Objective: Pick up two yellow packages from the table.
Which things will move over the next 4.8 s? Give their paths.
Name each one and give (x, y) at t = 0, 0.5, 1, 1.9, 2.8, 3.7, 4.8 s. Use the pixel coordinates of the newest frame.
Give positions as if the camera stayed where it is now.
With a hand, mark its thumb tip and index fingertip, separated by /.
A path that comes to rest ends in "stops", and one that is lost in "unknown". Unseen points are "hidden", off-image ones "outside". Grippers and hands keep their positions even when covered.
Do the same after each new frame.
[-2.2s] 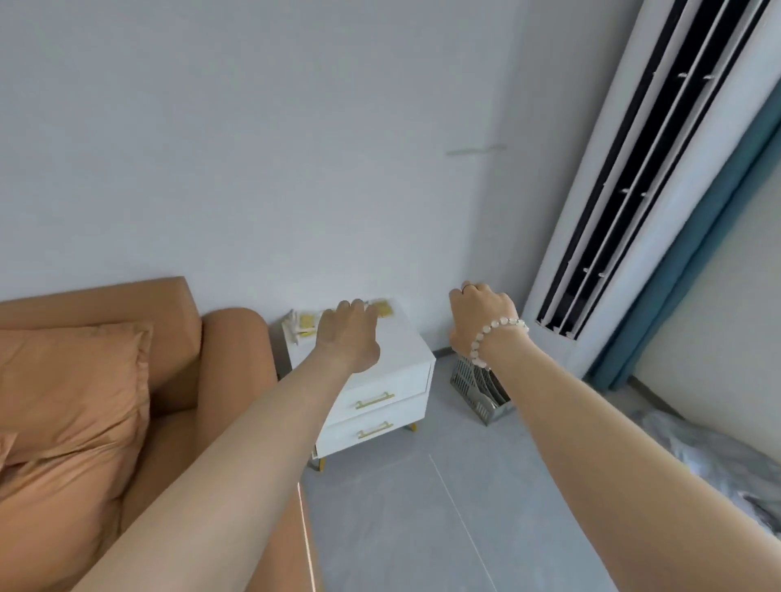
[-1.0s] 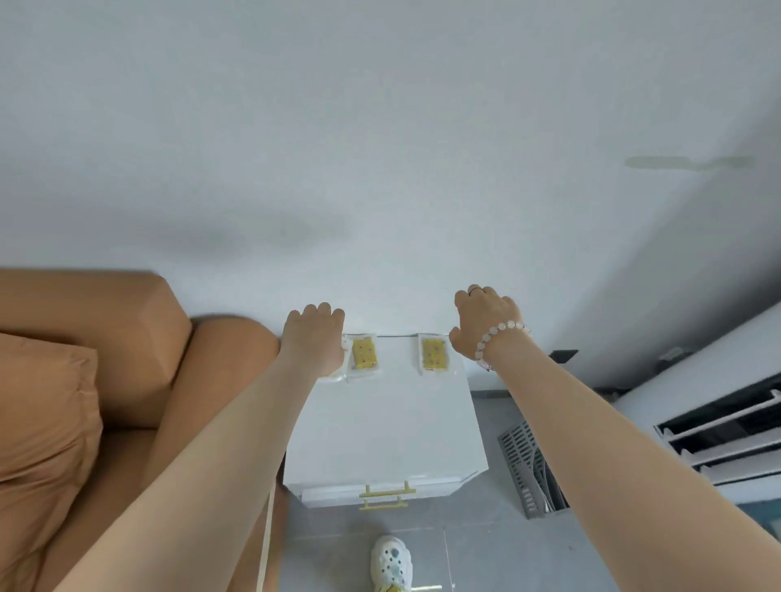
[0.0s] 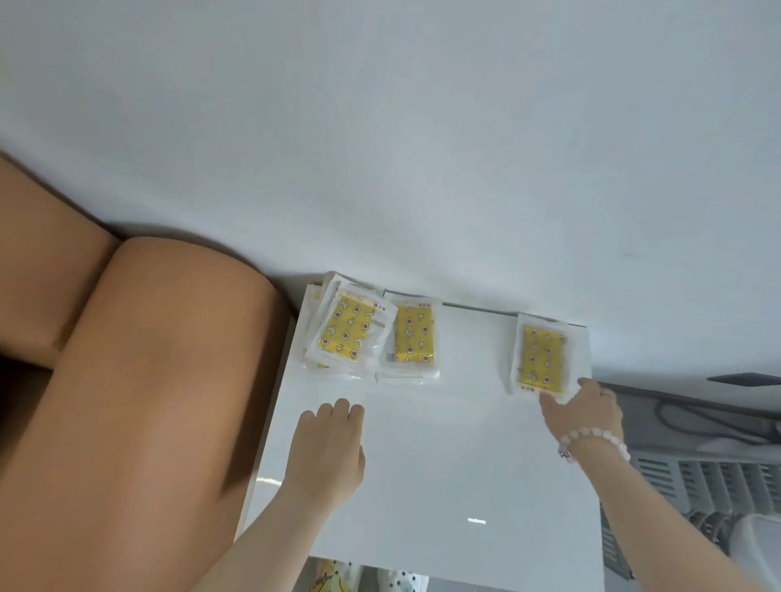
yellow patterned package: (542, 359) (536, 371) (533, 366) (530, 382) (439, 427) (400, 438) hidden
yellow patterned package: hidden hidden hidden hidden (543, 370) (532, 390) (432, 452)
left hand: (339, 486)/(344, 450) (357, 465)/(364, 438) (353, 462)/(363, 436) (484, 377)/(464, 361) (458, 406)/(465, 407) (416, 416)/(424, 420) (389, 394)/(427, 401)
right hand: (545, 396)/(581, 383) (518, 367)/(564, 386) (522, 363)/(559, 368) (522, 380)/(534, 386) (464, 415)/(482, 403) (542, 403)/(544, 394) (414, 424)/(421, 405)

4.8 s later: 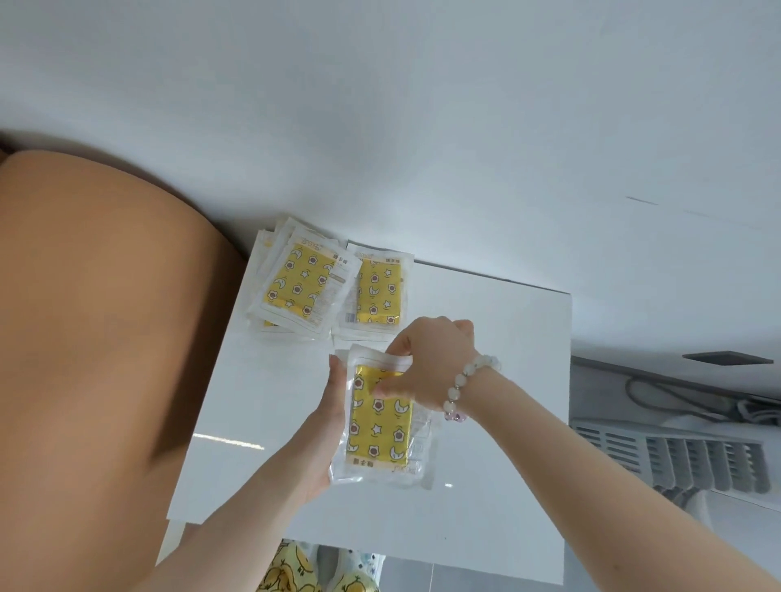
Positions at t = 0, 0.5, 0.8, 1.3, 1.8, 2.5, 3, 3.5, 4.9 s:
yellow patterned package: (382, 417) (343, 407) (298, 383) (276, 387) (301, 392) hidden hidden hidden hidden
yellow patterned package: (379, 292) (379, 292) (378, 288) (389, 292) (444, 294) (365, 418) (355, 401) (316, 380) hidden
yellow patterned package: hidden hidden hidden hidden (362, 295) (362, 295) (362, 295) (369, 297) (370, 415)
left hand: (334, 348)/(383, 357) (370, 414)/(372, 397) (330, 386)/(337, 369) (309, 391)/(315, 376) (334, 390)/(334, 380) (346, 400)/(365, 398) (325, 335)/(364, 353) (345, 383)/(344, 369) unknown
right hand: (364, 383)/(376, 361) (326, 362)/(345, 343) (392, 292)/(420, 304) (388, 301)/(414, 314) (461, 288)/(468, 289) (318, 368)/(337, 364) (324, 349)/(346, 355) (375, 286)/(408, 297) (334, 386)/(387, 376)

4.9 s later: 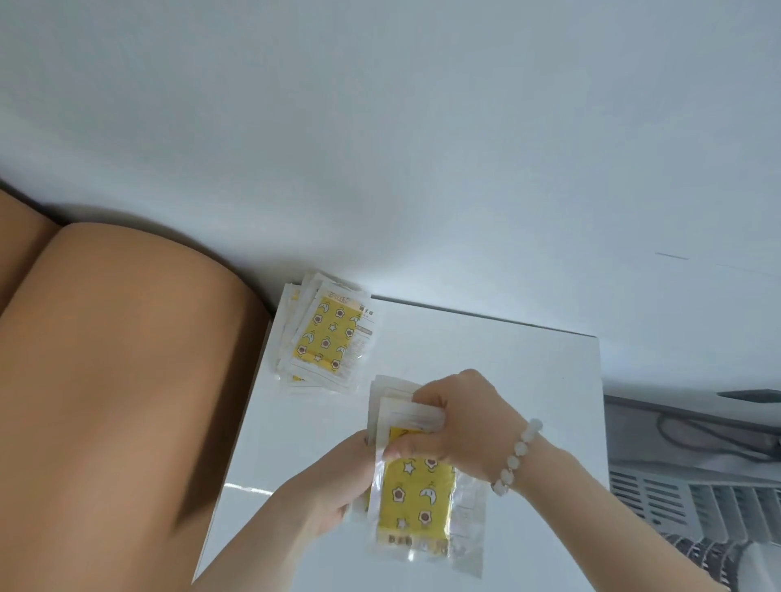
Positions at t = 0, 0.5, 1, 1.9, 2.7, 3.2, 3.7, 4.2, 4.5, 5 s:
yellow patterned package: hidden hidden hidden (358, 388) (665, 471) hidden hidden hidden hidden hidden
yellow patterned package: hidden hidden (384, 452) (382, 437) outside hidden hidden hidden hidden hidden
yellow patterned package: (417, 488) (409, 464) (425, 416) (429, 452) outside hidden hidden hidden hidden hidden
right hand: (375, 454)/(428, 441) (393, 384)/(440, 348) (409, 447)/(416, 426) (402, 490)/(408, 448) outside unknown

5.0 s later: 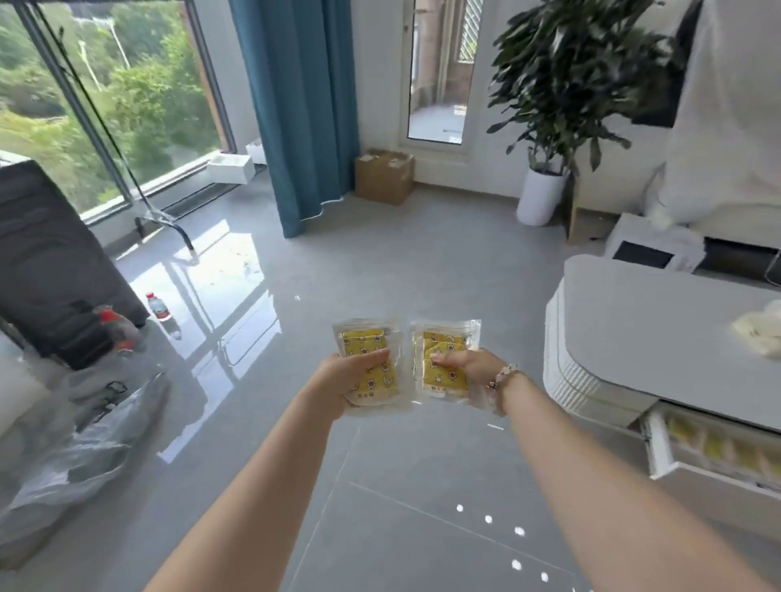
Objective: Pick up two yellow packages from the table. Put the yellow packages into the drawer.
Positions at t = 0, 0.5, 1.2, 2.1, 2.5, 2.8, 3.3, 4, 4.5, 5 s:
yellow patterned package: (369, 364) (546, 341) (742, 351) outside outside outside outside outside outside (770, 475)
yellow patterned package: (444, 361) (625, 359) outside outside outside outside outside outside outside outside
left hand: (392, 356)/(386, 361) (570, 343)/(560, 348) (772, 359)/(759, 360) outside outside outside outside outside outside outside/(767, 477)
right hand: (429, 362)/(428, 361) (596, 354)/(591, 362) outside outside outside outside outside outside outside outside

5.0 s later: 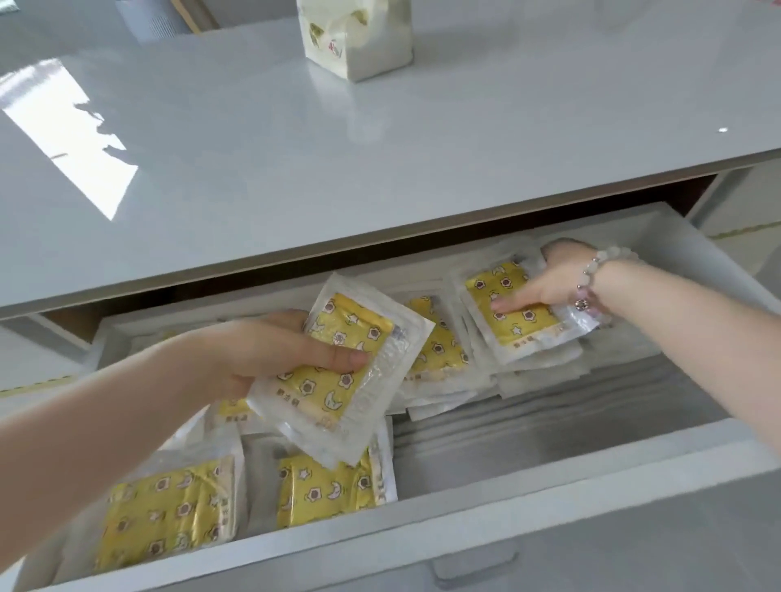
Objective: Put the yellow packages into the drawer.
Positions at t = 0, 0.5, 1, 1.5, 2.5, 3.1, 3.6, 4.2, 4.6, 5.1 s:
yellow patterned package: hidden hidden (280, 446) (315, 481) (318, 504) hidden hidden hidden hidden hidden
yellow patterned package: (338, 363) (340, 393) (395, 357) (396, 333) (320, 412) (305, 461) (311, 457) (313, 468) stops
yellow patterned package: (512, 304) hidden hidden hidden (494, 283) (516, 298) (512, 303) (518, 299) (463, 320) (462, 441)
left hand: (378, 372)/(366, 359) (368, 421)/(369, 391) (343, 440)/(346, 424) (339, 464)/(324, 457) (335, 403)/(339, 380) (328, 445)/(304, 429) (328, 443)/(285, 410) (484, 300)/(461, 301) (453, 318)/(464, 300) (462, 424)/(467, 421)
right hand: (484, 308)/(535, 290) (370, 308)/(421, 292) (400, 333)/(415, 325) (407, 309)/(418, 315) (328, 405)/(341, 380) (506, 307)/(517, 277) (487, 313)/(536, 290) (517, 270)/(553, 272) (507, 299)/(488, 282) (516, 285)/(543, 294)

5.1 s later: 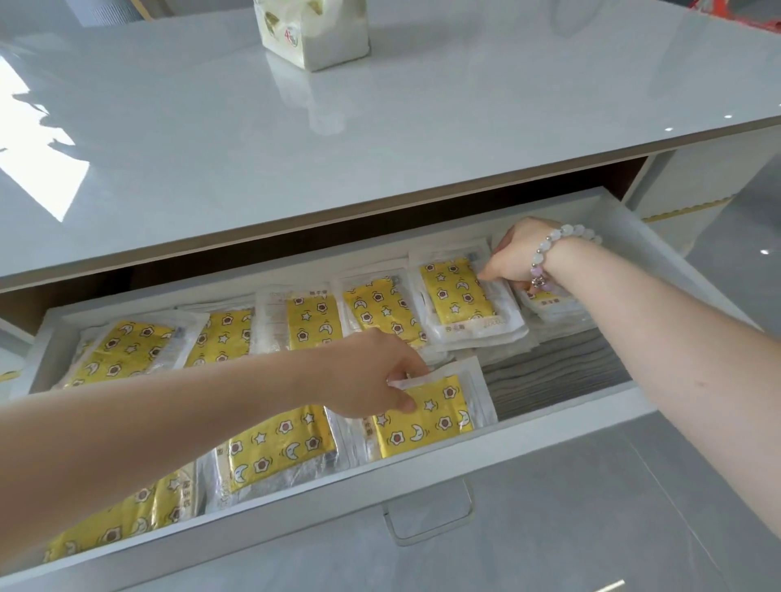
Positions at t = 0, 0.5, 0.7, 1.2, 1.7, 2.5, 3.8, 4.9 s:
yellow patterned package: (458, 292) (458, 292) (458, 292) (457, 298) (471, 284) (428, 388) (393, 391) hidden
left hand: (424, 401)/(430, 398) (423, 410)/(430, 383) (416, 401)/(409, 393) (404, 390)/(406, 393) (428, 406)/(427, 386) (420, 361)/(431, 336) (347, 222)/(357, 233) unknown
right hand: (475, 271)/(500, 280) (468, 276)/(505, 282) (460, 268)/(500, 275) (479, 259)/(501, 269) (499, 246)/(512, 235) (448, 338)/(444, 324) (480, 196)/(488, 224) unknown

